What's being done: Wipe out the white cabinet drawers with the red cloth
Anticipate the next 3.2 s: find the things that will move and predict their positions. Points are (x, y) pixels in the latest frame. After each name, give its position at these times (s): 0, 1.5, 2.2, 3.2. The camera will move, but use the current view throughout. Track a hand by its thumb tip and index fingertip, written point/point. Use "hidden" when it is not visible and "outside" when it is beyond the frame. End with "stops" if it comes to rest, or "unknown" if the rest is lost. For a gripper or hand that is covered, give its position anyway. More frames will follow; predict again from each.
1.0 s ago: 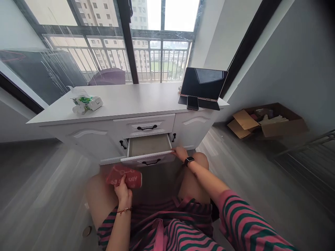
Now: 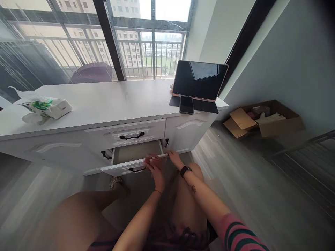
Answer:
red cloth: (153, 162) hidden (133, 162) (127, 162)

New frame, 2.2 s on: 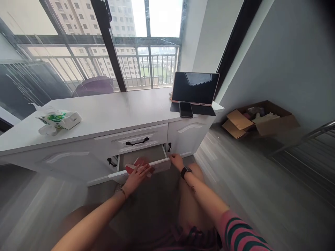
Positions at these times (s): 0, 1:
left hand: (140, 175)/(151, 169) (135, 179)/(145, 173)

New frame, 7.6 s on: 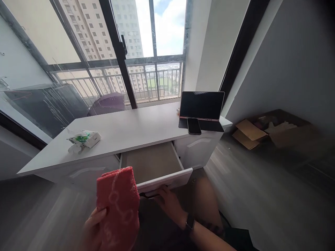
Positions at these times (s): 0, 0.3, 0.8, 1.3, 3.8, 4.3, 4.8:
red cloth: (118, 207) (135, 190) (169, 167) (173, 174) (149, 153) (139, 156) (136, 186)
white drawer with black handle: (153, 169) (159, 169) (152, 176) stops
left hand: (113, 208)/(117, 195) (134, 182)/(133, 173) (164, 171)/(167, 166) (164, 183)/(177, 170) (149, 157)/(152, 150) (140, 159)/(139, 160) (132, 195)/(133, 193)
right hand: (155, 199)/(154, 195) (156, 204)/(154, 202) (157, 205)/(155, 202) stops

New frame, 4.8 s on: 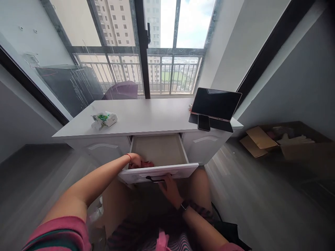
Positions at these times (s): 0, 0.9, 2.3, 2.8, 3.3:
red cloth: (143, 165) (128, 176) hidden (134, 182) (142, 175)
left hand: (139, 171)/(140, 170) (135, 185)/(125, 173) unknown
right hand: (160, 183)/(160, 181) (198, 168)/(192, 163) (195, 163)/(192, 163) stops

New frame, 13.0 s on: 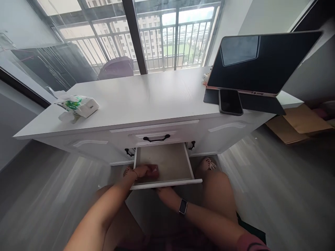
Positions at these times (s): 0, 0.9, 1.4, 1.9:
red cloth: (151, 171) (126, 237) (134, 197) (154, 175)
white drawer with black handle: (163, 169) (159, 170) (160, 163) (161, 162)
left hand: (149, 176)/(149, 176) (113, 237)/(115, 223) (134, 193)/(133, 189) (153, 170)/(149, 169)
right hand: (160, 193)/(157, 192) (186, 176)/(184, 174) (187, 160)/(186, 159) (192, 158)/(192, 164)

